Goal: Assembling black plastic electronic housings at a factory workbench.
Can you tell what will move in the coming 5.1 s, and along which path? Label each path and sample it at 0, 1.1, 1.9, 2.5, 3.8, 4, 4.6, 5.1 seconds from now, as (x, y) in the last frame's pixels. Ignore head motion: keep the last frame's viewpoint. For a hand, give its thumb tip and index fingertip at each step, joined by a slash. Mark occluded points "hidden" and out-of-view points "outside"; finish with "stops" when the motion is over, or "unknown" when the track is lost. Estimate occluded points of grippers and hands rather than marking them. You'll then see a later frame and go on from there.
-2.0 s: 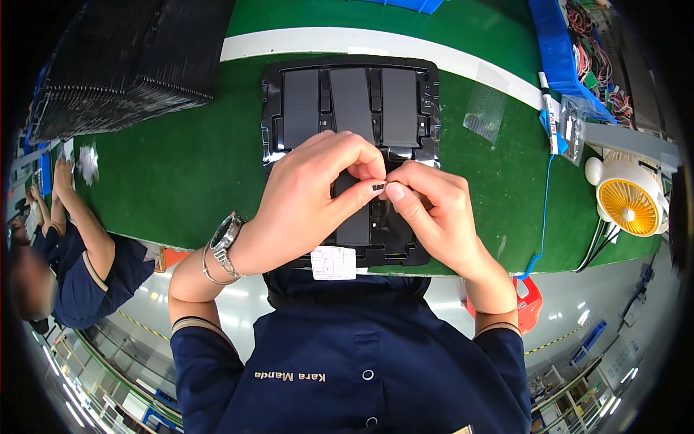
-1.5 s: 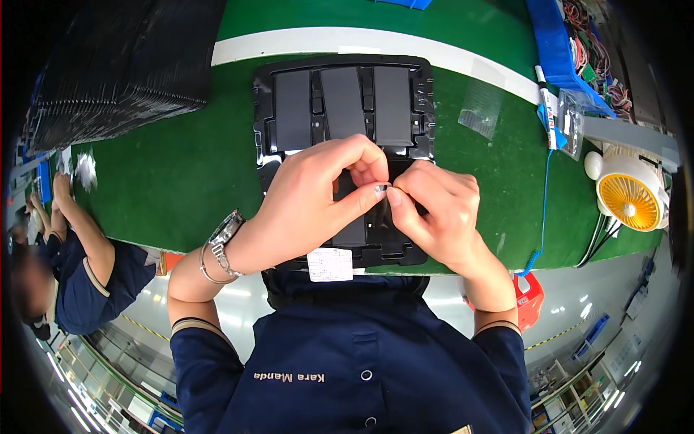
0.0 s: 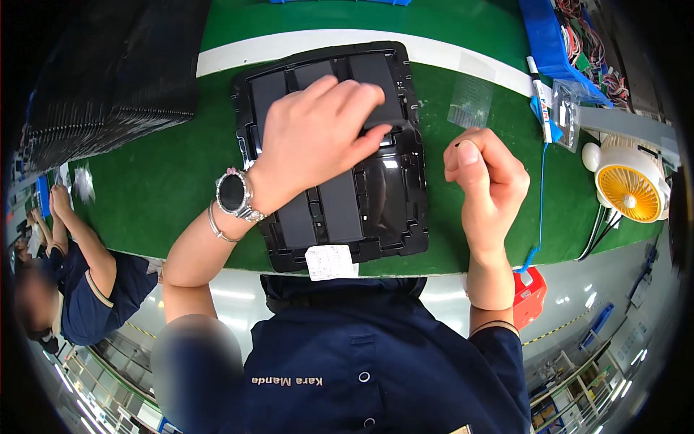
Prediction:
flat black rectangular battery pack: (375, 87) (348, 142) (356, 147) (344, 137) (354, 85) stops
left hand: (370, 125)/(376, 94) (363, 192)/(371, 183) (363, 194)/(370, 185) (356, 181)/(372, 179) (372, 166)/(373, 125) (367, 184)/(362, 171) (366, 202)/(360, 188) (357, 195)/(351, 186)
right hand: (458, 144)/(452, 165) (388, 184)/(390, 189) (385, 185)/(386, 189) (399, 159)/(409, 166) (387, 180)/(393, 178) (380, 188)/(386, 185) (378, 194)/(392, 197) (373, 194)/(383, 194)

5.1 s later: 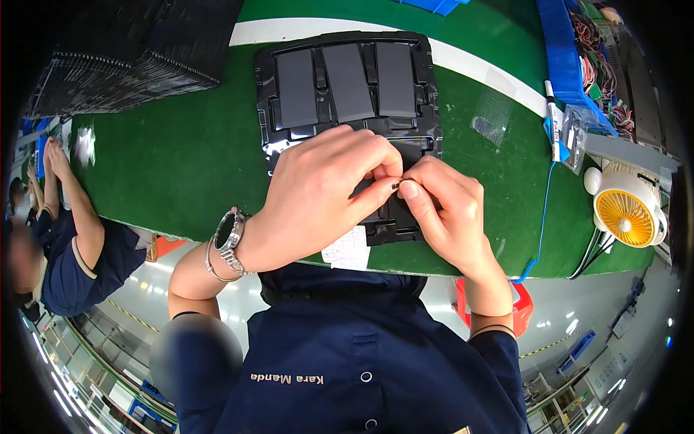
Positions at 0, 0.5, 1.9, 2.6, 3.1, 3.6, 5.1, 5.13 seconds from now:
flat black rectangular battery pack: hidden hidden (342, 171) (363, 161) (363, 161) (347, 164) (303, 161) (303, 161)
left hand: (383, 183)/(381, 172) (373, 184)/(370, 166) (356, 220)/(370, 198) (361, 214)/(375, 196) (363, 215)/(376, 196) (351, 211)/(365, 194) (353, 208)/(353, 201) (355, 208)/(354, 201)
right hand: (399, 184)/(407, 186) (403, 189)/(416, 196) (388, 204)/(390, 210) (389, 200)/(386, 206) (389, 198)/(386, 205) (385, 188)/(403, 188) (371, 213)/(383, 215) (371, 213)/(384, 215)

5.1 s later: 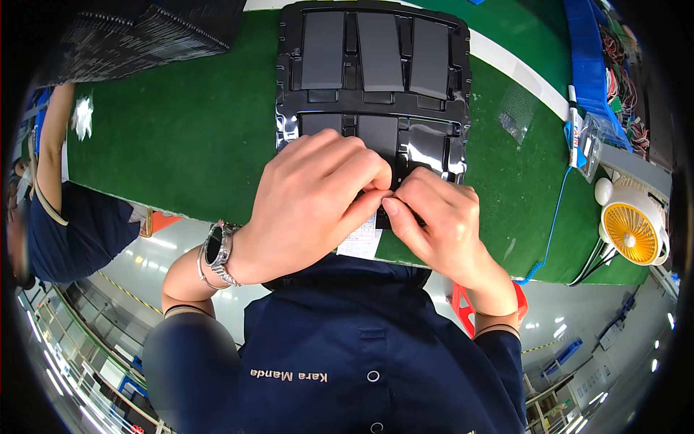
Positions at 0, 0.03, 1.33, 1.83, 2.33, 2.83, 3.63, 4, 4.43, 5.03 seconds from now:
flat black rectangular battery pack: (378, 136) (378, 136) (355, 160) (366, 148) (373, 149) (375, 149) (360, 150) (360, 150) (351, 159) (341, 166)
small white-handled blade tool: hidden hidden hidden (399, 183) (400, 184) (401, 184) (479, 178) (507, 177) stops
left hand: (367, 192)/(369, 184) (369, 192)/(371, 184) (370, 210)/(386, 172) (378, 201)/(388, 180) (377, 201)/(387, 182) (376, 204)/(388, 182) (379, 198)/(382, 153) (379, 199)/(368, 138) (371, 210)/(351, 148) (368, 219)/(337, 151)
right hand: (386, 198)/(399, 202) (387, 198)/(400, 202) (417, 179)/(422, 190) (401, 189)/(399, 196) (404, 186)/(400, 195) (405, 184)/(402, 195) (488, 129)/(490, 137) (431, 185)/(435, 181) (383, 198)/(390, 199) (374, 205)/(372, 198)

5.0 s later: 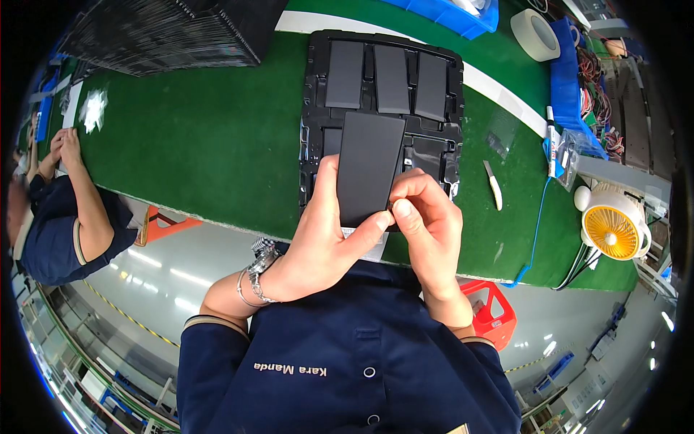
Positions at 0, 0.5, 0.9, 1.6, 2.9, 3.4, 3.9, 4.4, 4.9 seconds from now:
flat black rectangular battery pack: (331, 142) (331, 142) (331, 142) (340, 165) (354, 155) (353, 159) (352, 157) (381, 200) (364, 154)
flat black rectangular battery pack: (369, 169) (368, 167) (398, 205) (407, 160) (393, 143) stops
left hand: (385, 216)/(359, 161) (387, 214)/(361, 160) (391, 213)/(403, 241) (334, 207)/(342, 176) (368, 199)/(356, 162) (364, 206)/(343, 163) (366, 205)/(347, 161) (371, 199)/(384, 240) (339, 174)/(330, 164)
right hand: (392, 203)/(388, 199) (390, 200)/(390, 200) (405, 174)/(419, 176) (412, 140)/(414, 121) (378, 190)/(378, 191) (373, 195)/(371, 196) (371, 191)/(372, 194) (399, 166)/(404, 172) (373, 138)/(374, 99)

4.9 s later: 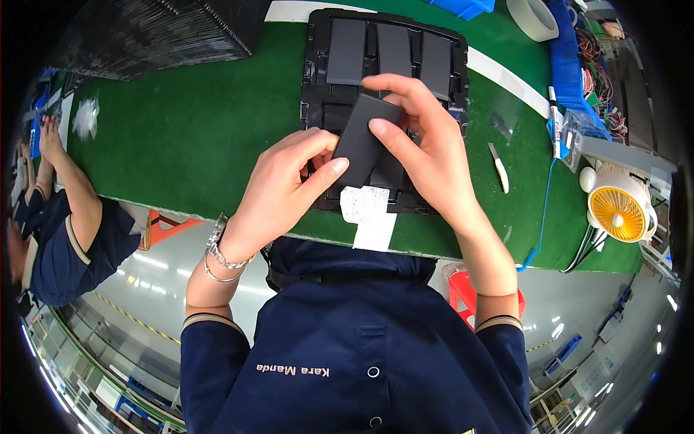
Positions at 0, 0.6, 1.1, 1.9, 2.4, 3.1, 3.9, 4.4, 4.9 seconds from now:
flat black rectangular battery pack: (365, 141) (341, 147) stops
flat black rectangular battery pack: (346, 51) (346, 51) (346, 51) (329, 134) (330, 140) (336, 148) (340, 145) (375, 168) (314, 108)
left hand: (341, 162)/(331, 153) (322, 169)/(319, 116) (319, 181)/(331, 139) (309, 141)/(333, 118) (358, 180)/(330, 124) (363, 184)/(328, 127) (357, 177)/(348, 134) (371, 182)/(407, 199) (306, 130)/(324, 121)
right hand: (375, 124)/(374, 83) (353, 130)/(346, 106) (367, 99)/(363, 65) (360, 191)/(358, 177) (373, 168)/(372, 169) (370, 175)/(374, 170) (381, 153)/(376, 124) (391, 129)/(402, 132) (386, 102)/(388, 102)

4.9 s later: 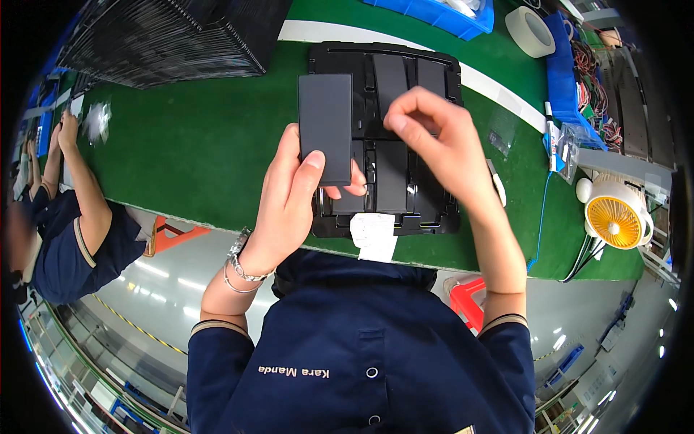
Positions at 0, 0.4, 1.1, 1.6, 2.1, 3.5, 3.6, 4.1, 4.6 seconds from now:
flat black rectangular battery pack: (325, 128) (340, 130) (347, 145) (344, 142) (332, 106) (347, 70) stops
flat black rectangular battery pack: (390, 80) (390, 80) (390, 80) (390, 80) (396, 90) (356, 138) (358, 139) (365, 149) (362, 148)
left hand: (317, 149)/(333, 140) (364, 170)/(346, 134) (372, 185)/(337, 147) (366, 183)/(341, 149) (320, 124)/(330, 106) (381, 182)/(354, 124) (381, 183)/(356, 127) (374, 187)/(351, 126) (381, 194)/(352, 134)
right hand: (390, 123)/(392, 122) (378, 159)/(376, 163) (373, 168)/(374, 171) (372, 169)/(377, 168) (395, 104)/(397, 60) (392, 168)/(388, 175) (394, 169)/(389, 175) (387, 183)/(394, 178) (391, 177)/(388, 183)

